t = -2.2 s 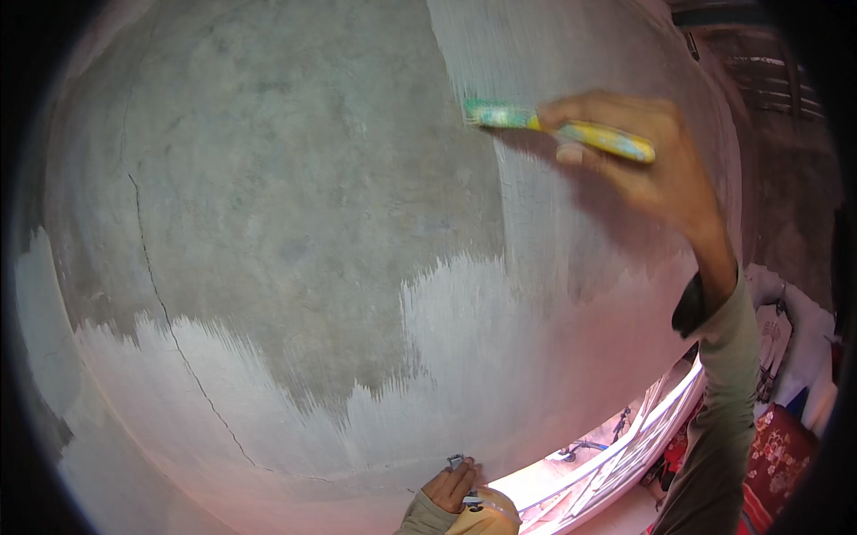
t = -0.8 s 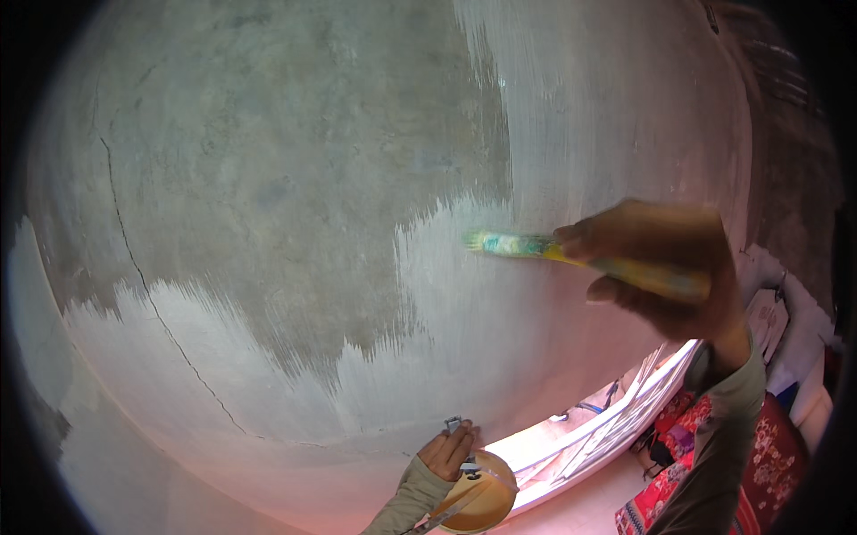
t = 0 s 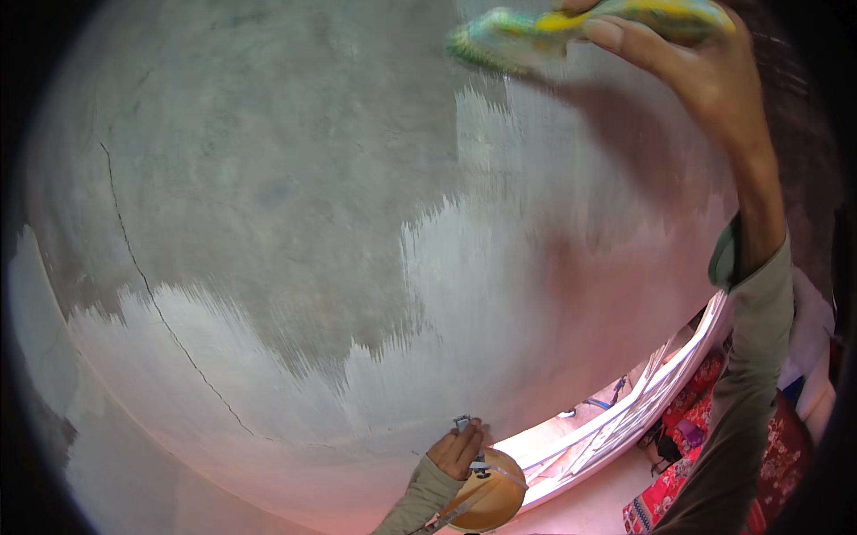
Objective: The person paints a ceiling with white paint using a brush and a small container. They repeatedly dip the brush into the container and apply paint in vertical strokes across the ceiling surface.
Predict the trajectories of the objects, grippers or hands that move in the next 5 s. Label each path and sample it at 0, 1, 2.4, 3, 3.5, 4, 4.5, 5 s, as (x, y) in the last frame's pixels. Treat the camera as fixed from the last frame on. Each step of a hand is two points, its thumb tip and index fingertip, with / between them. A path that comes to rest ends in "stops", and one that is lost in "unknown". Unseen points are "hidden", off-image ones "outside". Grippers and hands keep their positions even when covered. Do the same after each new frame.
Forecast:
yellow-handled paintbrush with green bristles: (556, 27) (551, 236) (570, 90) (546, 22) (561, 302) (583, 123) (593, 306) (605, 283)
right hand: (584, 50)/(576, 17) (564, 298)/(567, 272) (589, 110)/(574, 72) (552, 56)/(550, 24) (577, 344)/(577, 312) (612, 171)/(607, 131) (611, 344)/(609, 314) outside

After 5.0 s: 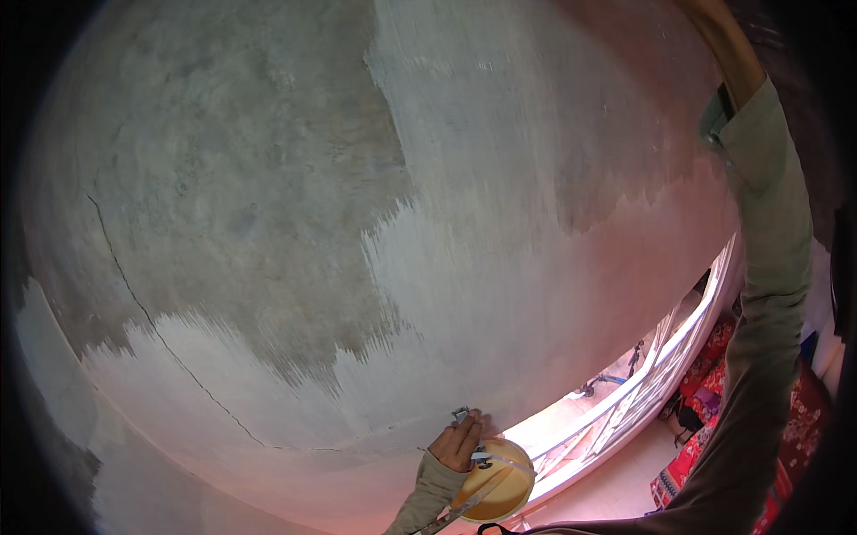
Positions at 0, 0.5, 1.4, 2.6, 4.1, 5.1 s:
yellow-handled paintbrush with green bristles: (570, 261) (578, 236) (601, 177) outside (602, 64) outside
small yellow paint container with handle: (491, 481) (494, 481) (493, 480) (495, 472) (502, 448) (504, 456)
left hand: (470, 450)/(478, 420) (484, 447)/(480, 420) (479, 447)/(478, 423) (477, 453)/(476, 422) (496, 451)/(487, 418) (496, 454)/(487, 418)
right hand: outside (600, 281)/(594, 253) (617, 216)/(611, 186) outside (626, 90)/(611, 66) outside

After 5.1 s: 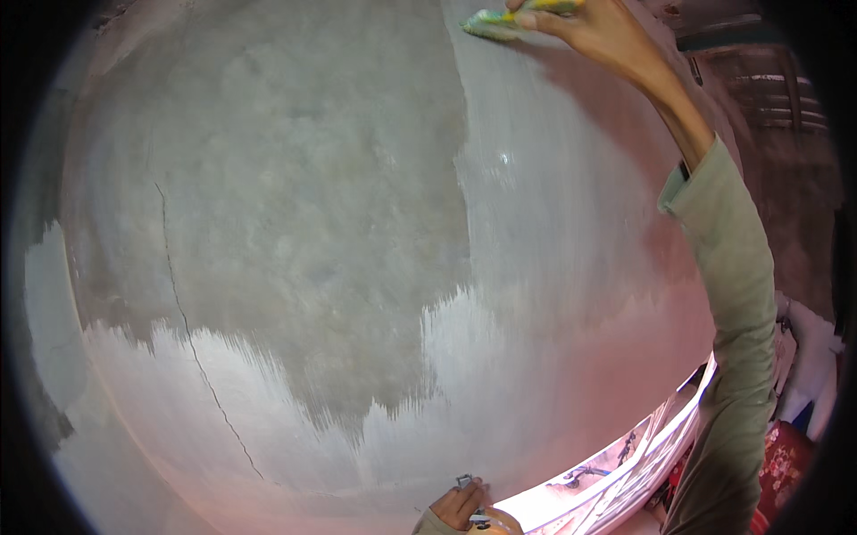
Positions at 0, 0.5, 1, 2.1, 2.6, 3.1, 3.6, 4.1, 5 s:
yellow-handled paintbrush with green bristles: (512, 16) (574, 294) (530, 295) (444, 161) (451, 261) (431, 87) (443, 106) (434, 37) (433, 2)
small yellow paint container with handle: (495, 524) outside outside outside outside outside outside outside (495, 525)
left hand: (488, 522)/(484, 488) (471, 509)/(487, 486) (475, 513)/(488, 484) (481, 508)/(486, 488) (481, 507)/(485, 487) (475, 511)/(486, 484) (478, 509)/(489, 483) (480, 511)/(489, 484) (493, 521)/(494, 490)
right hand: (520, 21)/(517, 15) (587, 342)/(584, 311) (562, 300)/(552, 277) (458, 163)/(451, 137) (470, 282)/(459, 273) (438, 61)/(441, 52) (454, 130)/(439, 125) (445, 7)/(451, 10) outside

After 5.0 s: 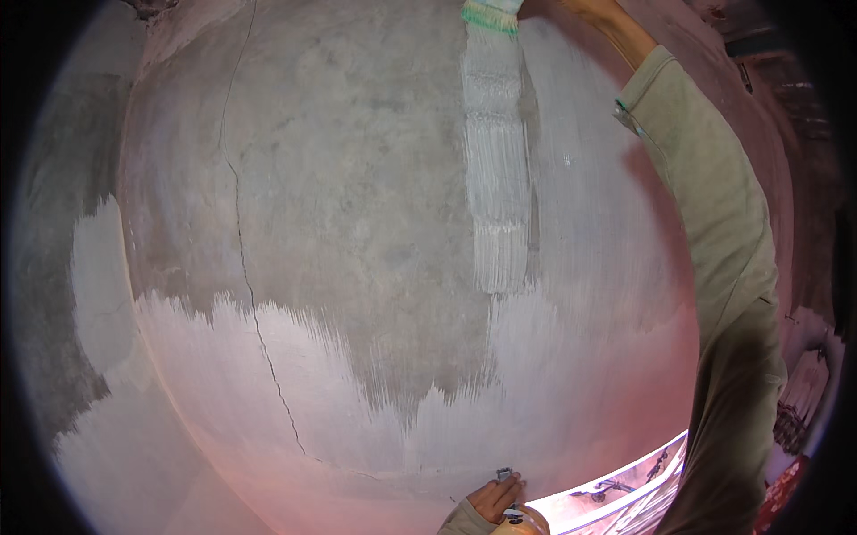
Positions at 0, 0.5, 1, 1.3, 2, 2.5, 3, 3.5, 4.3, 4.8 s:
yellow-handled paintbrush with green bristles: (493, 8) (507, 42) (483, 16) (485, 5) (538, 57) (551, 79) (563, 103) (551, 51) (575, 69) (545, 291)
small yellow paint container with handle: (520, 523) (518, 525) (516, 524) (518, 522) (512, 531) (516, 530) (512, 534) stops
left hand: (519, 519)/(524, 487) (515, 515)/(522, 488) (515, 518)/(517, 486) (514, 514)/(520, 485) (506, 507)/(516, 479) (509, 506)/(521, 481) (508, 509)/(522, 481) (508, 507)/(521, 481) stops
right hand: outside (509, 51)/(501, 33) outside/(516, 4) outside (537, 62)/(529, 50) outside (564, 111)/(557, 96) (556, 44)/(563, 37) (587, 61)/(600, 67) (555, 305)/(549, 294)

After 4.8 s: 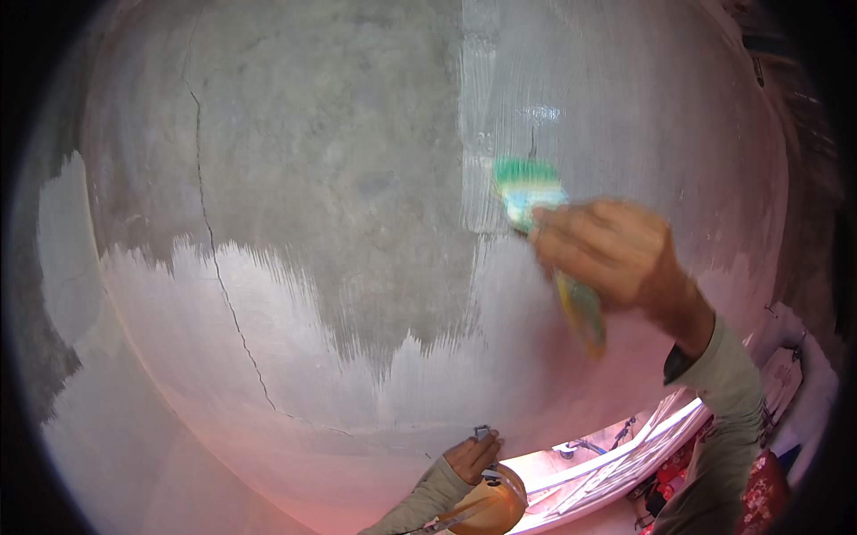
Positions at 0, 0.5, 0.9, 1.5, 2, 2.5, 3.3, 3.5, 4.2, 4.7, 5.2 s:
yellow-handled paintbrush with green bristles: (546, 234) (556, 126) (517, 238) (528, 279) (484, 378) (506, 234) (490, 429) (501, 380) (519, 395) (604, 122) (580, 287)
right hand: (556, 251)/(552, 238) (556, 138)/(551, 122) (523, 250)/(519, 240) (516, 293)/(528, 272) (493, 398)/(480, 395) (506, 246)/(503, 227) (495, 439)/(483, 430) (502, 396)/(495, 378) (524, 402)/(514, 395) (602, 141)/(598, 122) (580, 305)/(579, 289)

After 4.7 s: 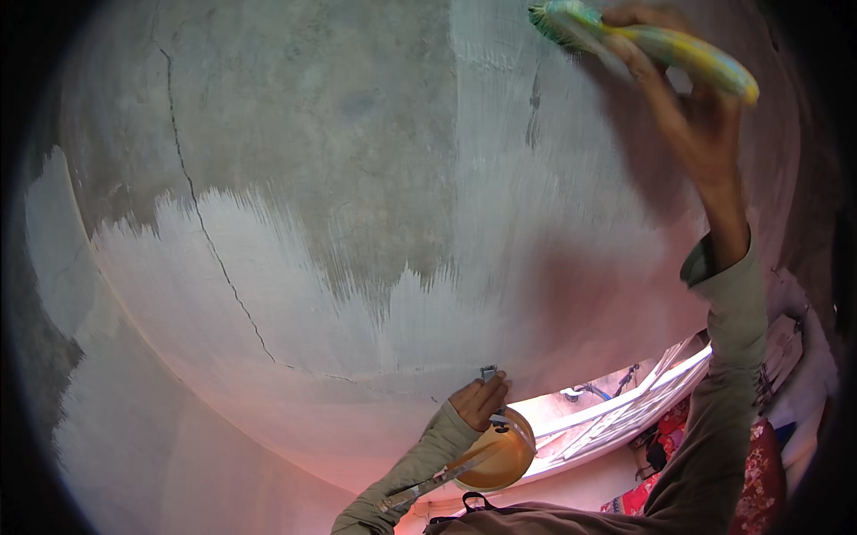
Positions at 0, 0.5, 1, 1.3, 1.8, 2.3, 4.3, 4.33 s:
yellow-handled paintbrush with green bristles: (619, 37) (597, 213) (534, 11) (567, 230) (578, 2) (553, 245) (510, 300) (509, 313)
right hand: (617, 57)/(612, 37) (597, 235)/(597, 216) (551, 33)/(529, 1) (577, 250)/(565, 232) (607, 2)/outside (543, 263)/(554, 244) (522, 323)/(506, 311) (520, 334)/(505, 322)

